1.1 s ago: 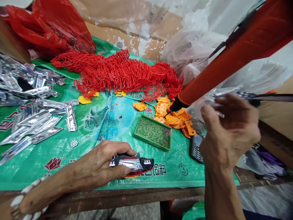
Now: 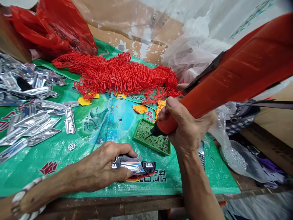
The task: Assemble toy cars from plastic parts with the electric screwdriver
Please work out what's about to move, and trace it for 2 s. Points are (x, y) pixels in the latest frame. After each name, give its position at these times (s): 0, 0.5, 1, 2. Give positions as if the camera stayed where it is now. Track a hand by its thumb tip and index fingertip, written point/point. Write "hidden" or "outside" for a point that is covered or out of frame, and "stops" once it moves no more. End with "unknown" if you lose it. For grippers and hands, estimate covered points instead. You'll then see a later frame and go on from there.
red electric screwdriver: (224, 82) (208, 87) (208, 88) (208, 121)
right hand: (167, 96)/(176, 89) (163, 100)/(171, 91) (166, 99)/(175, 89) (230, 73)/(216, 75)

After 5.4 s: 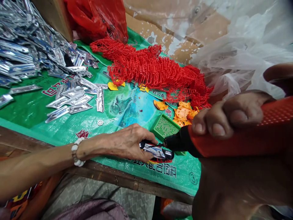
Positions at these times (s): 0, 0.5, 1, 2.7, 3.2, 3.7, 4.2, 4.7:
black, red and yellow toy car: (156, 152) (156, 152) (157, 153) (147, 140) (146, 140) (146, 137) (145, 141) (144, 143)
red electric screwdriver: (243, 131) (236, 134) (247, 125) hidden hidden outside stops
silver car side panel: (100, 100) (100, 100) (100, 100) (100, 100) (102, 98) (141, 89) (144, 140) (144, 141)
left hand: (155, 158)/(156, 151) (153, 160)/(155, 152) (152, 159)/(153, 154) (154, 144)/(151, 140) (155, 144)/(160, 135) (150, 145)/(151, 139) (145, 151)/(150, 143) (144, 156)/(150, 139)

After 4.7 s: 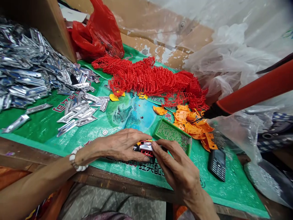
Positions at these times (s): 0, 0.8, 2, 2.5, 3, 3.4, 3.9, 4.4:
silver car side panel: (146, 147) (147, 146) (158, 146) (153, 146) (150, 147) stops
left hand: (148, 162)/(153, 145) (148, 160)/(151, 140) (150, 160)/(151, 146) (149, 160)/(152, 146) (150, 160)/(153, 147) (148, 159)/(153, 143) (143, 156)/(152, 144) (153, 152)/(156, 146)
right hand: (158, 154)/(150, 143) (159, 156)/(150, 147) (161, 146)/(170, 147) (157, 150)/(166, 148) (153, 151)/(162, 149) (154, 146)/(159, 151) (163, 150)/(160, 147) (158, 150)/(158, 154)

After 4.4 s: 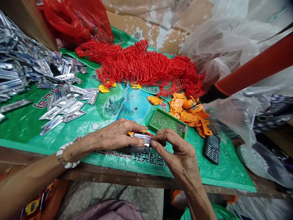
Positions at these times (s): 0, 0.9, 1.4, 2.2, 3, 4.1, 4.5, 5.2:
red electric screwdriver: (252, 70) (252, 70) (252, 70) (252, 70) outside (286, 41) (256, 55) (240, 60)
left hand: (146, 143)/(150, 137) (143, 141)/(148, 132) (143, 138)/(149, 135) (144, 143)/(147, 134) (148, 139)/(149, 133) (151, 138)/(154, 136) (152, 138)/(154, 135) (148, 139)/(152, 135)
right hand: (152, 141)/(151, 144) (150, 140)/(148, 139) (151, 144)/(149, 140) (151, 146)/(150, 144) (232, 58)/(248, 53) (216, 69)/(211, 73) (193, 78)/(193, 86) (188, 79)/(193, 79)

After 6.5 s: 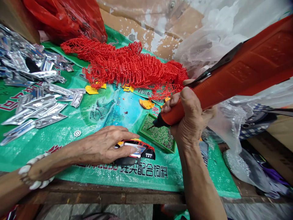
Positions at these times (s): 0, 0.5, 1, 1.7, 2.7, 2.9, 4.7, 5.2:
red electric screwdriver: (224, 76) (224, 76) (223, 77) (224, 81) (230, 88) (236, 103) hidden hidden
left hand: (137, 147)/(142, 142) (137, 147)/(142, 142) (136, 147)/(142, 142) (136, 147)/(144, 144) (141, 147)/(143, 145) (141, 148)/(143, 146) (143, 145)/(138, 152) (141, 143)/(137, 150)
right hand: (180, 87)/(187, 89) (180, 86)/(187, 86) (181, 87)/(187, 88) (185, 87)/(189, 85) (212, 71)/(208, 75) (276, 54)/(248, 61) unknown

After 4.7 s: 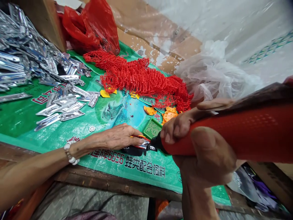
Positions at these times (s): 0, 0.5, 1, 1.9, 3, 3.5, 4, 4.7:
black, red and yellow toy car: (140, 145) (139, 145) (140, 148) (142, 153) (142, 150) (143, 151) stops
red electric screwdriver: hidden hidden (234, 122) (224, 102) (212, 102) (210, 118) (211, 119) (201, 119)
silver car side panel: (141, 145) (140, 144) (141, 147) (141, 152) (142, 149) (144, 148) stops

